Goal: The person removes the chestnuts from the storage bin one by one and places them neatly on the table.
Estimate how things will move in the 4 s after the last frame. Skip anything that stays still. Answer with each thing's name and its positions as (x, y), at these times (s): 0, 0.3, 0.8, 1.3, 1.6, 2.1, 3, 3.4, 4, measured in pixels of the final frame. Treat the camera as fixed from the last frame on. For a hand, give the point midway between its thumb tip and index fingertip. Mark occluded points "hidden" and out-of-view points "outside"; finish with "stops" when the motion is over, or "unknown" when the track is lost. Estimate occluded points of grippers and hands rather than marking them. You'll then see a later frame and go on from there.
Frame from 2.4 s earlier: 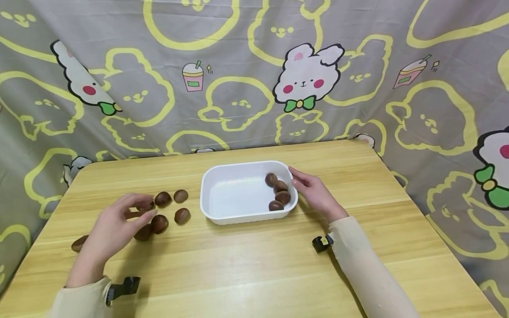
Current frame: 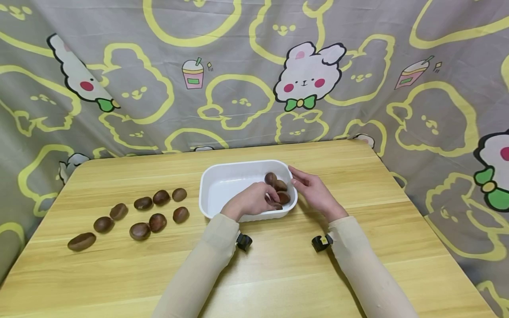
brown chestnut: (275, 206) (275, 204) (259, 196) (242, 188) (226, 183) (190, 187) (138, 212) (113, 231) (113, 240)
left hand: (279, 208) (278, 206) (263, 197) (245, 189) (228, 184) (192, 186) (139, 211) (114, 229) (112, 238)

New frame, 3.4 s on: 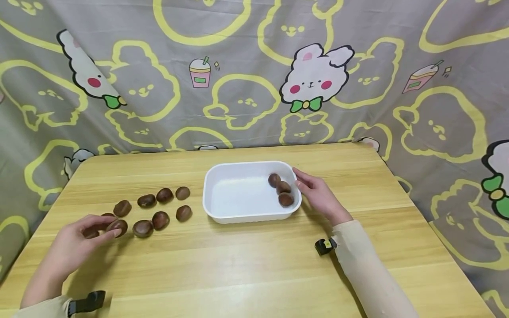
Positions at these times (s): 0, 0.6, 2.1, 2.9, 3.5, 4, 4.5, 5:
brown chestnut: (285, 200) (285, 200) (285, 200) (285, 200) (287, 201) (288, 204) (287, 203) (271, 192)
left hand: (118, 226) (115, 235) (215, 186) (289, 196) (290, 201) (289, 204) (289, 202) (273, 192)

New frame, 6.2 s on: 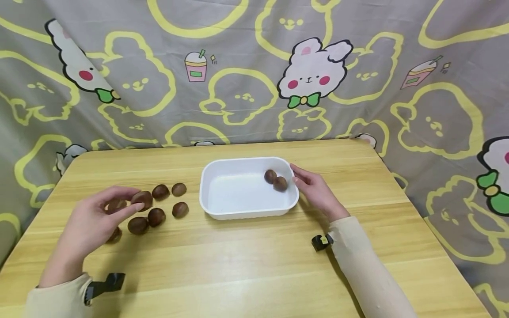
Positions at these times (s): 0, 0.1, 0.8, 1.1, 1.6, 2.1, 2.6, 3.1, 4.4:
brown chestnut: (142, 201) (135, 204) (77, 246) (83, 254) stops
left hand: (140, 201) (132, 204) (72, 243) (75, 253) (81, 250) (70, 243) (133, 198) (221, 179) (285, 185)

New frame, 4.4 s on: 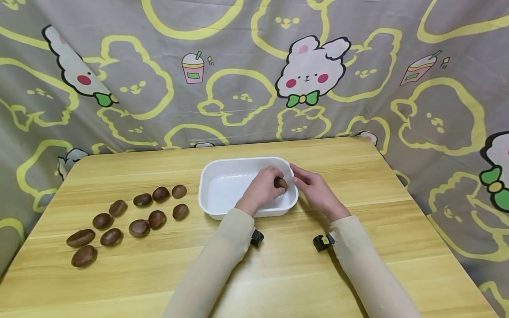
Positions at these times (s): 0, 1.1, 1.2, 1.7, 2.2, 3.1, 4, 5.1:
brown chestnut: (281, 184) (267, 180) (262, 180) (225, 182) (188, 199) (176, 226) (178, 231) (174, 220)
left hand: (285, 185) (270, 182) (263, 181) (226, 183) (188, 199) (175, 226) (177, 230) (200, 183)

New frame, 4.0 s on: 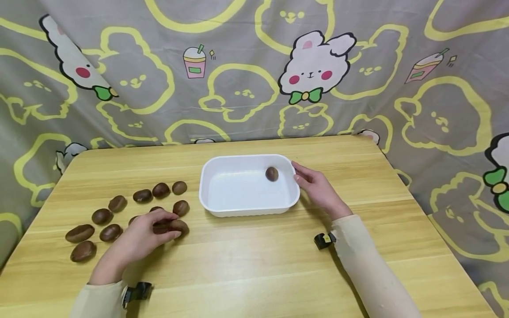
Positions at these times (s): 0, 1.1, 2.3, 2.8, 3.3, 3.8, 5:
brown chestnut: (178, 229) (175, 217) stops
brown chestnut: (272, 174) (272, 174) (272, 174) (274, 176) (274, 178) (270, 166) (172, 206)
left hand: (177, 227) (202, 180) (274, 172) (272, 180) (274, 180) (271, 171) (172, 209)

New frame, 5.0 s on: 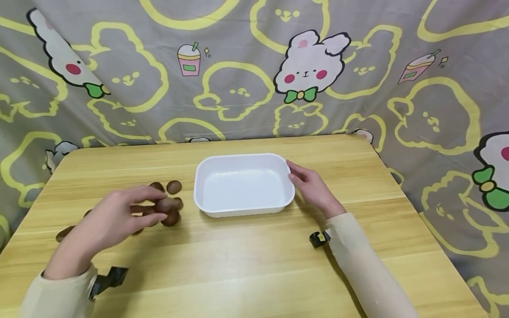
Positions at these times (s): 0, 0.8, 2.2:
brown chestnut: (167, 206) (149, 238) (152, 237)
left hand: (166, 210) (150, 242) (150, 233)

